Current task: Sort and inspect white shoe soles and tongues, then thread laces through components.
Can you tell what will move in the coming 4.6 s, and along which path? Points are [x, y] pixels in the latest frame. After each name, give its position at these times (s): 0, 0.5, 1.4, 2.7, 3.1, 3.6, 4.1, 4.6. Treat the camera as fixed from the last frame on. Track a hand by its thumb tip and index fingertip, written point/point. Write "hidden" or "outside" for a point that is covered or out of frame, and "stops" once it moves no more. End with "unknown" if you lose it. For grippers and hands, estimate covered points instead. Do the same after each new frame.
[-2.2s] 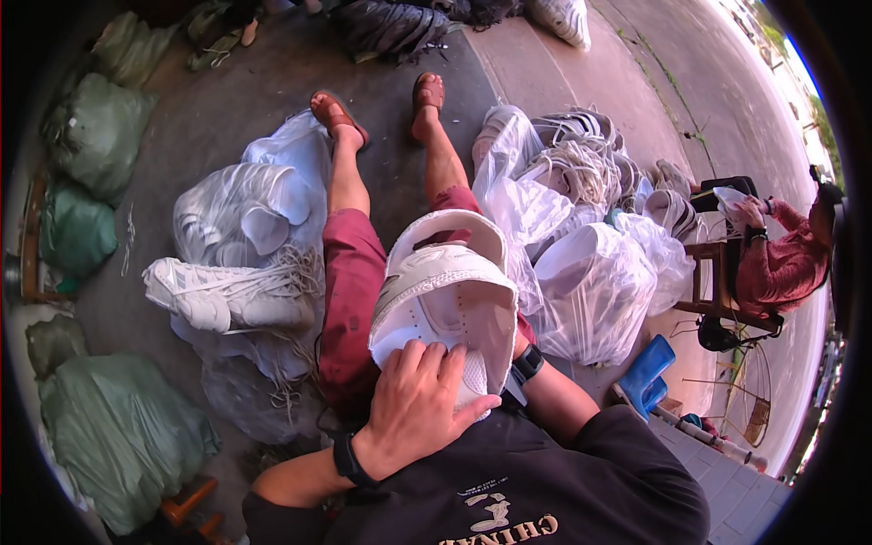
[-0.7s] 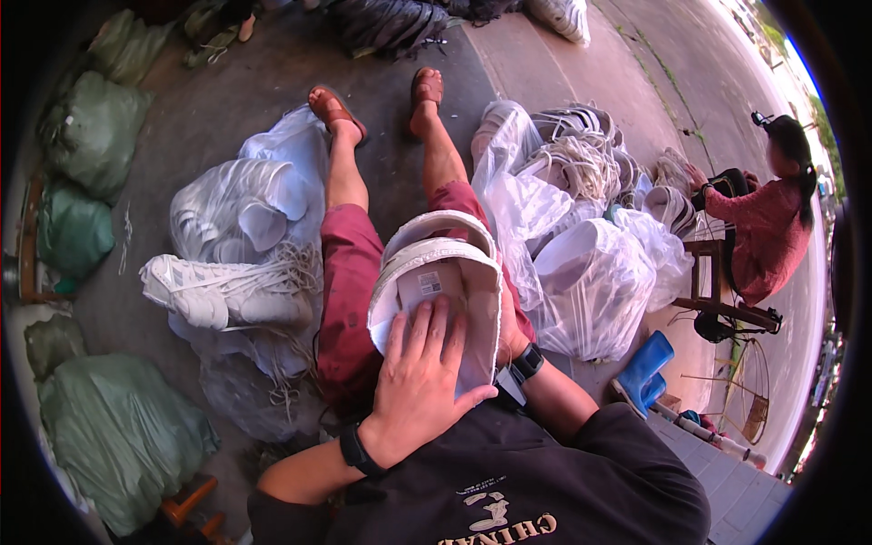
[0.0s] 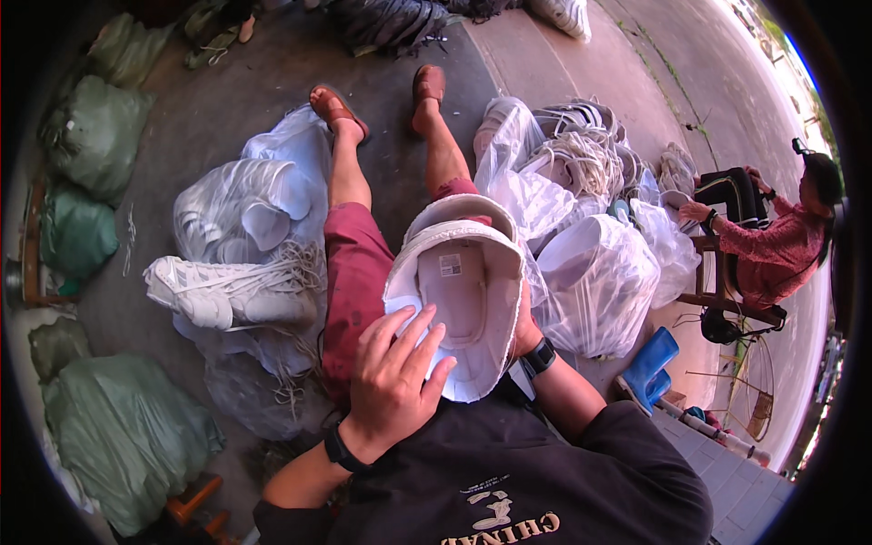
white sneaker upper: [454, 308] [449, 309] [457, 308] [285, 286] [291, 295] [265, 310] [276, 311] [283, 306]
white sneaker upper: [461, 211] [457, 213] [461, 209] [537, 238] [527, 241] [467, 246] [445, 250] [459, 250]
left hand: [448, 357]/[443, 328] [456, 359]/[444, 308] [431, 335]/[413, 327] [264, 322]/[261, 304] [279, 328]/[265, 306] [260, 343]/[252, 324] [266, 341]/[265, 325] [273, 339]/[274, 323]
right hand: [525, 243]/[470, 244] [523, 240]/[463, 237] [517, 253]/[464, 263] [598, 223]/[541, 205] [595, 229]/[541, 205] [527, 218]/[470, 209] [503, 217]/[445, 212] [518, 232]/[462, 230]

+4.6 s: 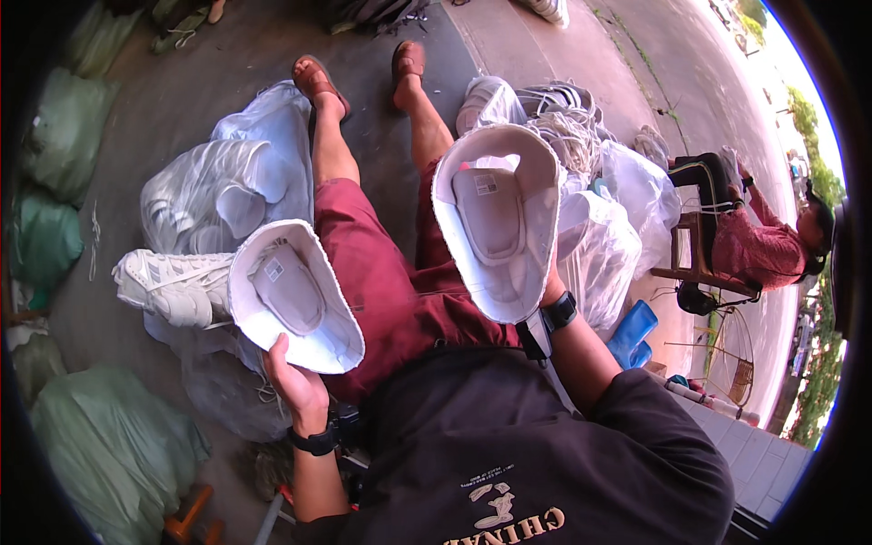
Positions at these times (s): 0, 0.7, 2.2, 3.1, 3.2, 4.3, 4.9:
white sneaker upper: [293, 294] [333, 294] [382, 371] stops
white sneaker upper: [497, 218] [483, 231] [396, 303] [405, 300] [405, 300] [405, 300] [398, 293]
left hand: [283, 335]/[281, 316] [311, 331]/[312, 316] [360, 234]/[353, 221] [361, 221]/[355, 214] [359, 221]/[354, 212] [403, 279]/[389, 227] [465, 378]/[471, 326]
right hand: [558, 200]/[503, 198] [517, 226]/[482, 221] [425, 244]/[371, 268] [430, 243]/[378, 267] [430, 243]/[377, 267] [426, 244]/[380, 260] [434, 243]/[383, 263]

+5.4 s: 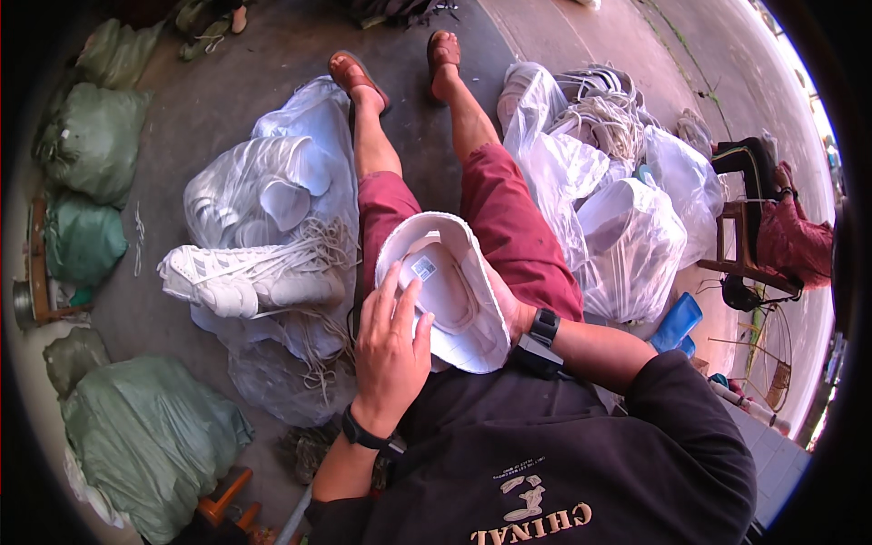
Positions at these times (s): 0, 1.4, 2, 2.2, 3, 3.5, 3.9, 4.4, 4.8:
left hand: [431, 315]/[423, 278] [412, 306]/[405, 307] [447, 321]/[444, 316] [445, 319]/[439, 316] [330, 280]/[332, 271] [341, 291]/[345, 292] [409, 281]/[395, 261] [410, 253]/[399, 251] [413, 250]/[403, 253]
right hand: [473, 237]/[425, 254] [471, 238]/[424, 258] [471, 235]/[422, 250] [468, 240]/[420, 252] [472, 241]/[423, 263] [469, 242]/[420, 265] [467, 243]/[416, 267] [463, 245]/[417, 266] [460, 249]/[419, 276]

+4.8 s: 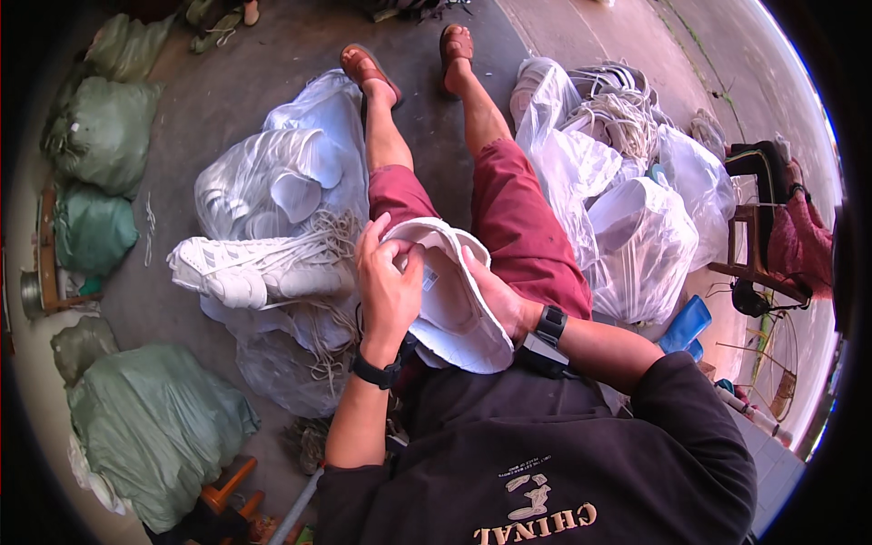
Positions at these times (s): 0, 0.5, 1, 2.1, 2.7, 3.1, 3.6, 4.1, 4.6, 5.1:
white sneaker upper: [451, 293] [437, 295] [430, 303] [422, 318] [428, 305] [427, 302] [433, 297] [438, 294] stops
left hand: [422, 244]/[412, 247] [354, 254]/[367, 247] [319, 279]/[327, 262] [349, 300]/[360, 308] [346, 292]/[346, 286] [402, 304]/[386, 291] [477, 380]/[471, 362] [481, 359]/[443, 304] [484, 356]/[460, 295] [485, 347]/[481, 288]
right hand: [469, 245]/[427, 270] [463, 244]/[417, 270] [460, 249]/[413, 268] [455, 264]/[404, 294] [457, 250]/[410, 274] [461, 244]/[413, 264] [467, 242]/[414, 267] [466, 253]/[430, 259] [472, 251]/[431, 262] [477, 248]/[435, 265]

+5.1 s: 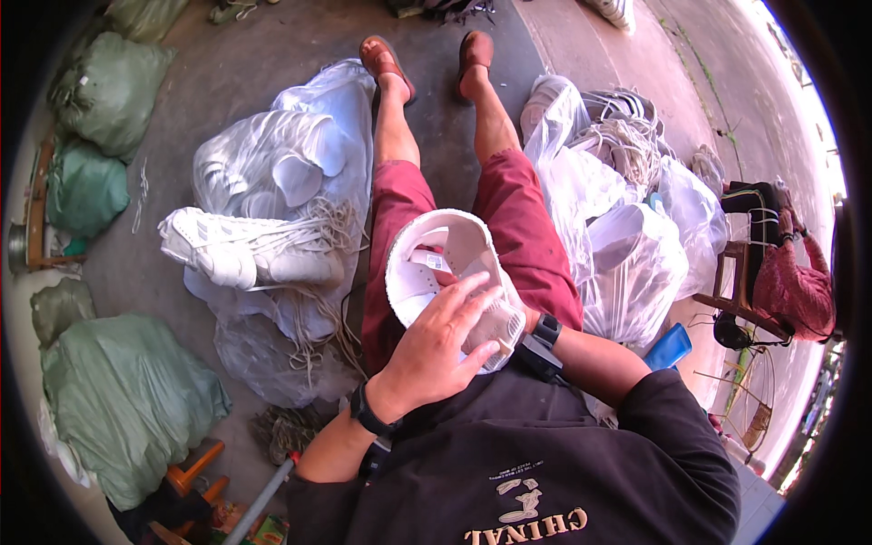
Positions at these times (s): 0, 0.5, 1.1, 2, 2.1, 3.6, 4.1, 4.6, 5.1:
white sneaker upper: hidden hidden [427, 353] [454, 293] [457, 293] [355, 162] [357, 148] [399, 156] [400, 156]
white sneaker upper: [452, 282] [453, 280] [458, 290] [680, 192] [682, 190] [581, 137] [573, 115] stops
left hand: [497, 343]/[500, 283] [494, 315]/[487, 274] [403, 246]/[422, 240] [434, 232]/[449, 234] [452, 238]/[457, 239] [443, 103]/[326, 77] [424, 57]/[368, 36] [454, 63]/[429, 53] [458, 61]/[437, 53]
right hand: [489, 246]/[445, 259] [487, 246]/[447, 265] [501, 247]/[457, 260] [691, 198]/[704, 184] [689, 195]/[705, 182] [605, 174]/[662, 102] [586, 119]/[629, 78] [543, 109]/[538, 87] [494, 138]/[489, 122]

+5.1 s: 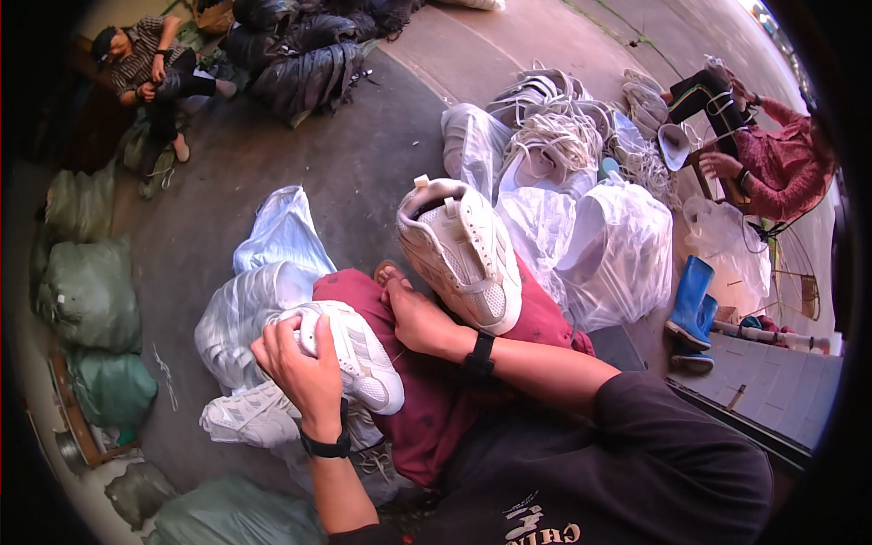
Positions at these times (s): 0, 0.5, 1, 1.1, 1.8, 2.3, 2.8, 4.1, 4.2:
white sneaker upper: [347, 354] [353, 361] [353, 364] [350, 358] [366, 324] [385, 306] [402, 287] [393, 218] [392, 222]
left hand: [325, 318]/[306, 321] [329, 325]/[309, 329] [324, 319]/[306, 326] [322, 310]/[303, 318] [373, 286]/[335, 263] [388, 274]/[346, 233] [397, 266]/[361, 218] [394, 213]/[354, 177] [394, 215]/[354, 179]
right hand: [406, 309]/[395, 297] [399, 299]/[392, 292] [402, 296]/[395, 289] [409, 299]/[403, 293] [480, 162]/[472, 145] [510, 215]/[514, 176] [550, 279]/[549, 258] [562, 141]/[566, 143] [561, 145]/[564, 148]

